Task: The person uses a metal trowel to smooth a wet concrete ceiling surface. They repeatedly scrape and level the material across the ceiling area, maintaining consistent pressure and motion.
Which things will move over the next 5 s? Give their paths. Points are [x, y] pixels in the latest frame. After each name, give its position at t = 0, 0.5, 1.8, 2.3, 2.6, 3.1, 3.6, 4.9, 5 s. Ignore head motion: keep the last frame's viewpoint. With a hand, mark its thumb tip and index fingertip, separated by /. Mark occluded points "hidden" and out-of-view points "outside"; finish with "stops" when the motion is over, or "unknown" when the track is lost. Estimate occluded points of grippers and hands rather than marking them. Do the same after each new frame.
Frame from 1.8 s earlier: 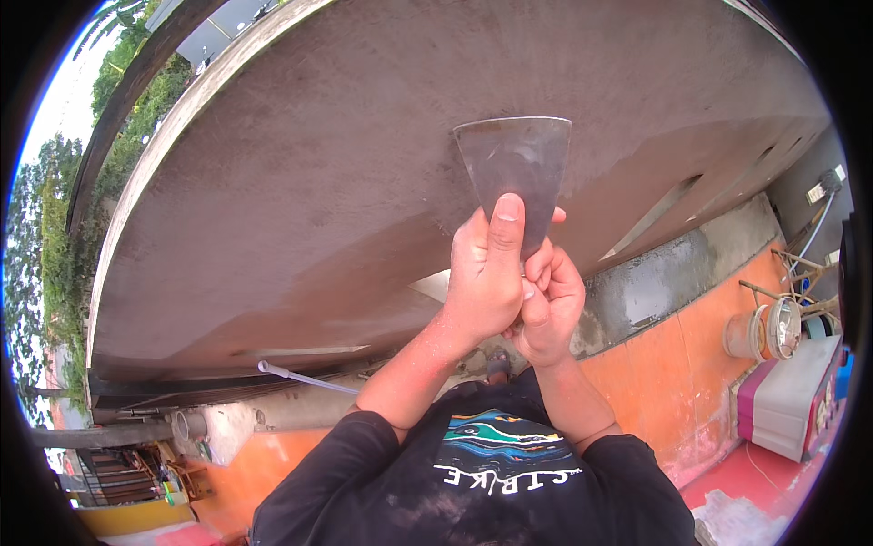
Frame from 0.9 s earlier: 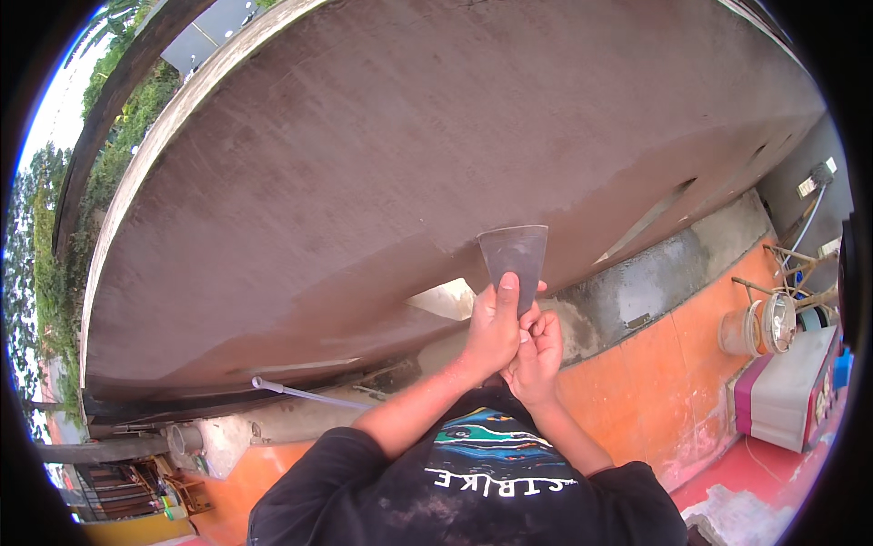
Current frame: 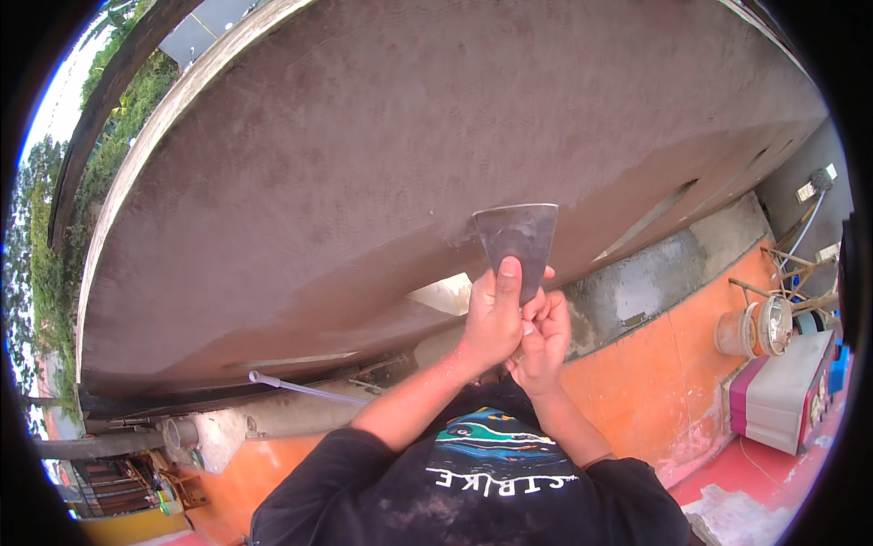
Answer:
metal scraper trowel: [518, 254] [518, 278] [510, 268] [541, 210] [519, 279] [519, 269] [521, 272] [513, 273] [512, 274]
left hand: [510, 250]/[546, 274] [510, 281]/[543, 300] [504, 274]/[533, 287] [531, 224]/[554, 241] [513, 280]/[541, 299] [512, 260]/[543, 284] [513, 274]/[545, 295] [506, 280]/[539, 296] [507, 272]/[539, 291]
right hand: [522, 316]/[538, 311] [534, 342]/[537, 335] [527, 325]/[535, 323] [544, 295]/[552, 285] [531, 337]/[538, 333] [524, 318]/[530, 316] [534, 332]/[540, 328] [528, 332]/[535, 331] [524, 324]/[531, 324]

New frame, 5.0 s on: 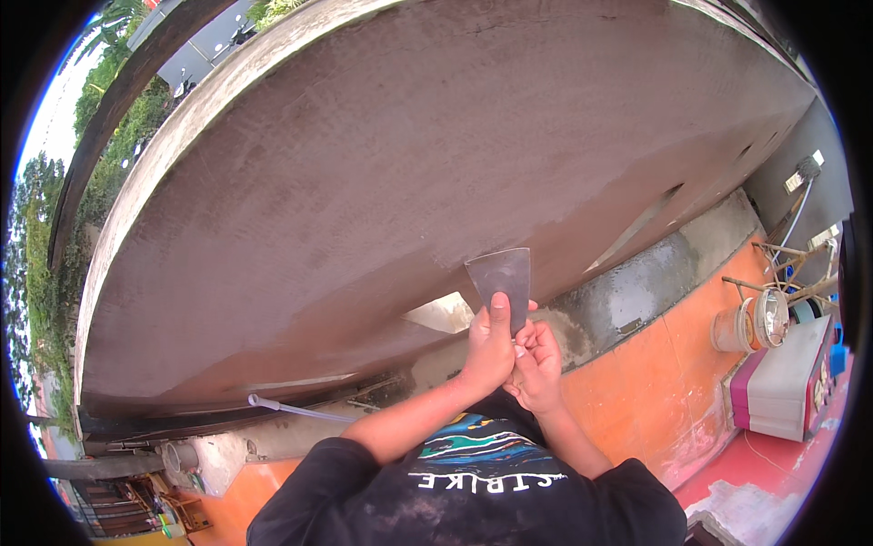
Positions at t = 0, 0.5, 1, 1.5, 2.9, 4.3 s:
metal scraper trowel: [503, 291] [498, 294] [470, 245] [508, 291] stops
left hand: [498, 289]/[530, 306] [491, 295]/[527, 309] [461, 271]/[514, 276] [504, 303]/[535, 306] [496, 302]/[524, 312] [504, 297]/[529, 309]
right hand: [518, 339]/[524, 338] [510, 348]/[519, 344] [500, 327]/[517, 318] [523, 346]/[535, 343] [513, 347]/[521, 346] [517, 347]/[522, 347]

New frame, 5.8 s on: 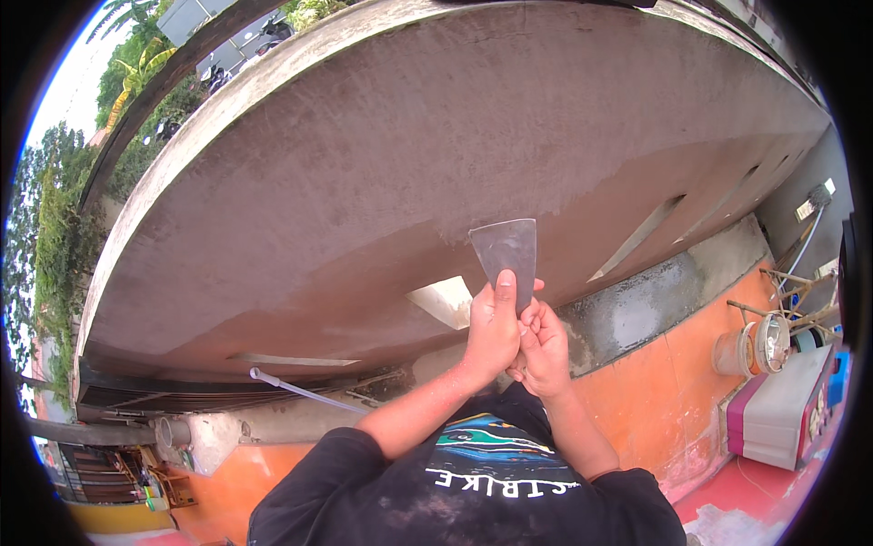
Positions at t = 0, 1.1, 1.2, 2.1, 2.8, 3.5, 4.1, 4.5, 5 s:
metal scraper trowel: [509, 265] [483, 259] [472, 210] [501, 241] [503, 236] [501, 229] [501, 232] [498, 218] [495, 260]
left hand: [504, 266]/[535, 283] [475, 257]/[509, 276] [463, 235]/[505, 254] [491, 245]/[535, 271] [499, 243]/[539, 268] [490, 234]/[535, 262] [490, 240]/[533, 269] [482, 230]/[524, 258] [486, 264]/[523, 289]
right hand: [520, 317]/[526, 320] [488, 311]/[497, 313] [488, 295]/[499, 295] [509, 316]/[516, 313] [513, 313]/[520, 310] [512, 305]/[517, 303] [509, 312]/[517, 309] [503, 298]/[508, 297] [505, 321]/[507, 321]

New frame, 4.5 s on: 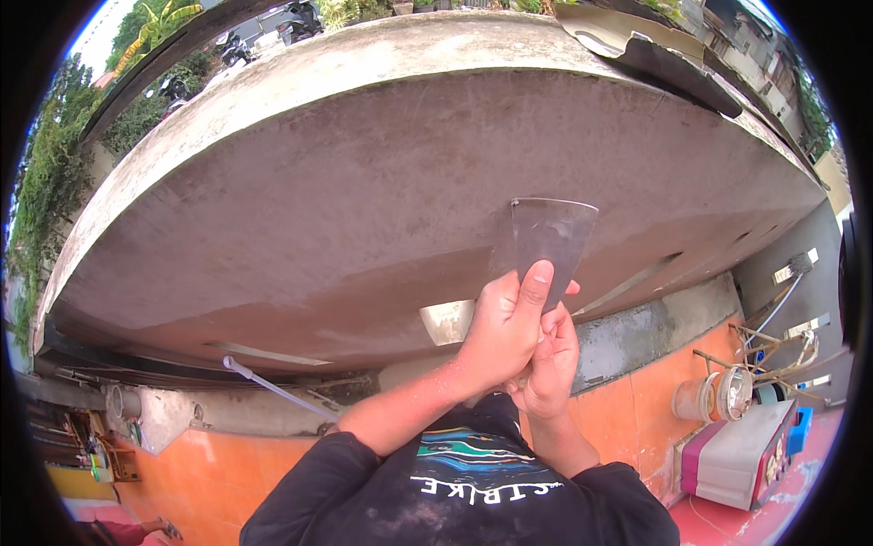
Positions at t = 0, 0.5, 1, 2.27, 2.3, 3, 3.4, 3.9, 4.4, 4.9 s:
metal scraper trowel: [550, 255] [530, 292] [529, 292] [528, 291] [525, 302] [519, 289] [552, 239] [519, 343] [503, 308] [558, 219]
left hand: [544, 267]/[564, 295] [529, 296]/[549, 323] [528, 296]/[551, 322] [531, 297]/[546, 323] [529, 304]/[544, 330] [519, 296]/[537, 317] [550, 256]/[564, 282] [519, 357]/[529, 363] [504, 318]/[514, 335] [555, 253]/[558, 278]
right hand: [541, 330]/[543, 329] [530, 350]/[529, 350] [533, 353]/[532, 351] [532, 348]/[530, 345] [528, 356]/[526, 354] [528, 343]/[524, 344] [556, 316]/[543, 309] [522, 389]/[505, 400] [504, 358]/[490, 362] [543, 309]/[521, 302]

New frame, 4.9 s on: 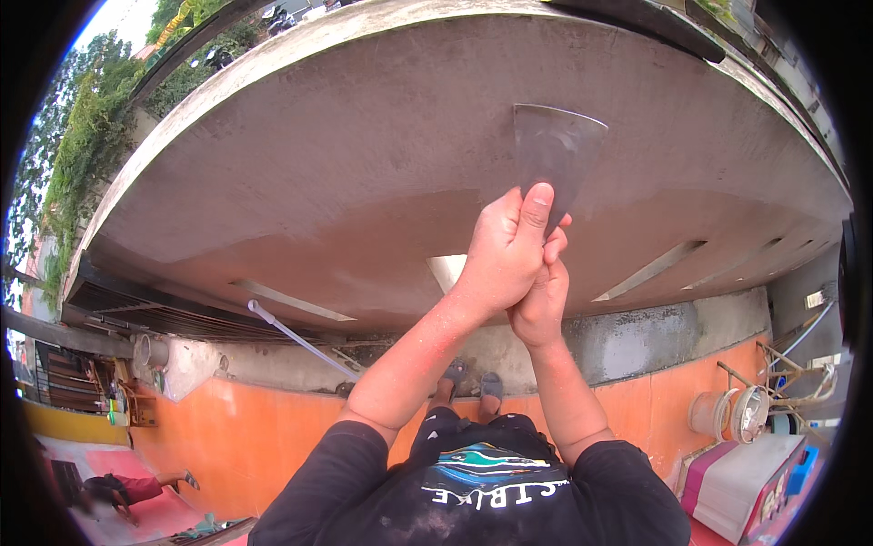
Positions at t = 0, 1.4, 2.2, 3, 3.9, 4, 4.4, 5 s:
metal scraper trowel: [552, 172] [512, 264] [514, 264] [521, 258] [537, 214] [523, 255] [512, 260] [514, 259]
left hand: [536, 197]/[548, 230] [509, 271]/[522, 297] [509, 272]/[524, 298] [515, 268]/[525, 290] [526, 229]/[539, 263] [521, 258]/[535, 288] [509, 259]/[520, 291] [509, 264]/[523, 292]
right hand: [538, 264]/[518, 257] [510, 320]/[495, 330] [513, 322]/[494, 330] [520, 309]/[497, 314] [531, 286]/[505, 277] [524, 313]/[500, 311] [509, 310]/[488, 317] [518, 313]/[496, 322]

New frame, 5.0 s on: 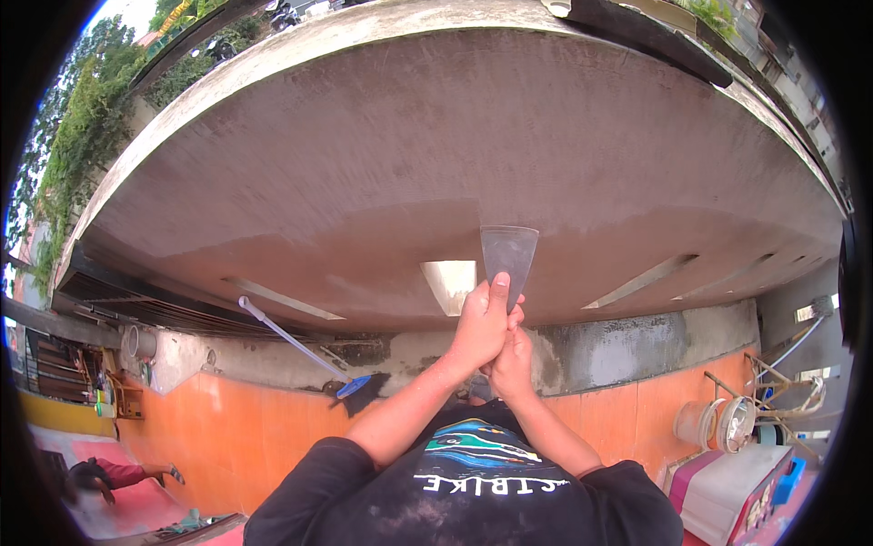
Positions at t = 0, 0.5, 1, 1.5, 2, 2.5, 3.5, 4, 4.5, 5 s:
metal scraper trowel: [507, 268] [538, 194] [516, 204] [515, 238] [513, 267] [507, 264] [510, 243] [513, 270] stops
left hand: [503, 272]/[515, 300] [532, 208]/[545, 243] [512, 220]/[526, 248] [511, 245]/[526, 271] [509, 270]/[520, 298] [506, 269]/[513, 296] [510, 243]/[522, 271] [509, 275]/[519, 302] [507, 273]/[519, 297] [504, 260]/[517, 272]
right hand: [509, 320]/[487, 329] [536, 269]/[510, 280] [521, 271]/[495, 278] [515, 294]/[498, 305] [513, 316]/[492, 326] [507, 313]/[482, 315] [513, 294]/[493, 295] [512, 320]/[491, 326] [517, 315]/[494, 324] [507, 313]/[485, 328]

